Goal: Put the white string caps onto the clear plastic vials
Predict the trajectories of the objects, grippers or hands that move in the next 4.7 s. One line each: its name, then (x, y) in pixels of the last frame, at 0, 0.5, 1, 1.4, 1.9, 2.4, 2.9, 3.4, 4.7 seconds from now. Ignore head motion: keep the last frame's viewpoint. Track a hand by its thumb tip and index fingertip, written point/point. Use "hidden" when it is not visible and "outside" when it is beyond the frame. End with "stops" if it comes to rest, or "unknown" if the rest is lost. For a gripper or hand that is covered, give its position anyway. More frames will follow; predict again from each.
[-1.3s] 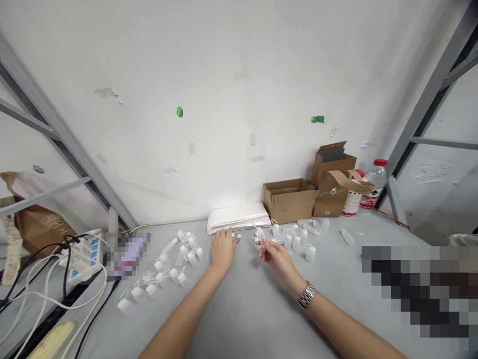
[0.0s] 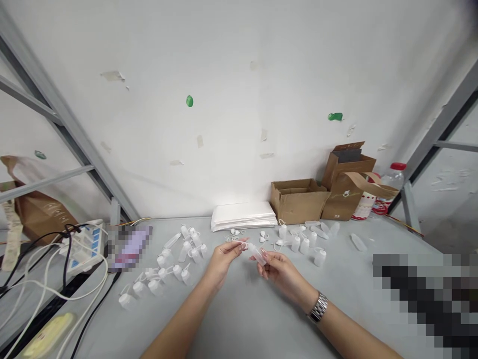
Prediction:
left hand: (244, 246)/(247, 244) (244, 245)/(247, 242) (245, 247)/(249, 245) (246, 247)/(251, 245) (245, 247)/(250, 246) (247, 247)/(250, 243) (249, 250)/(251, 251) (247, 248)/(251, 249) (251, 253)/(250, 238)
right hand: (263, 251)/(253, 262) (257, 255)/(253, 265) (257, 261)/(255, 260) (260, 252)/(251, 266) (256, 258)/(257, 265) (258, 252)/(256, 261) (258, 252)/(255, 262) (258, 255)/(257, 257) (262, 249)/(258, 265)

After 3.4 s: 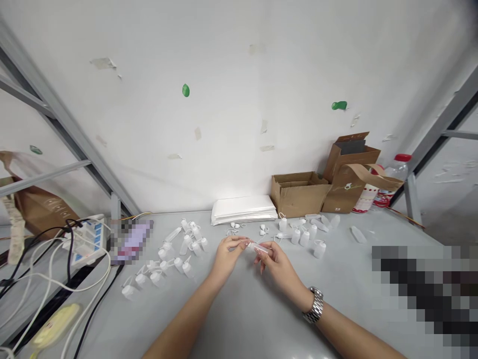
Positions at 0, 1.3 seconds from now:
left hand: (247, 241)/(251, 242) (251, 246)/(250, 231)

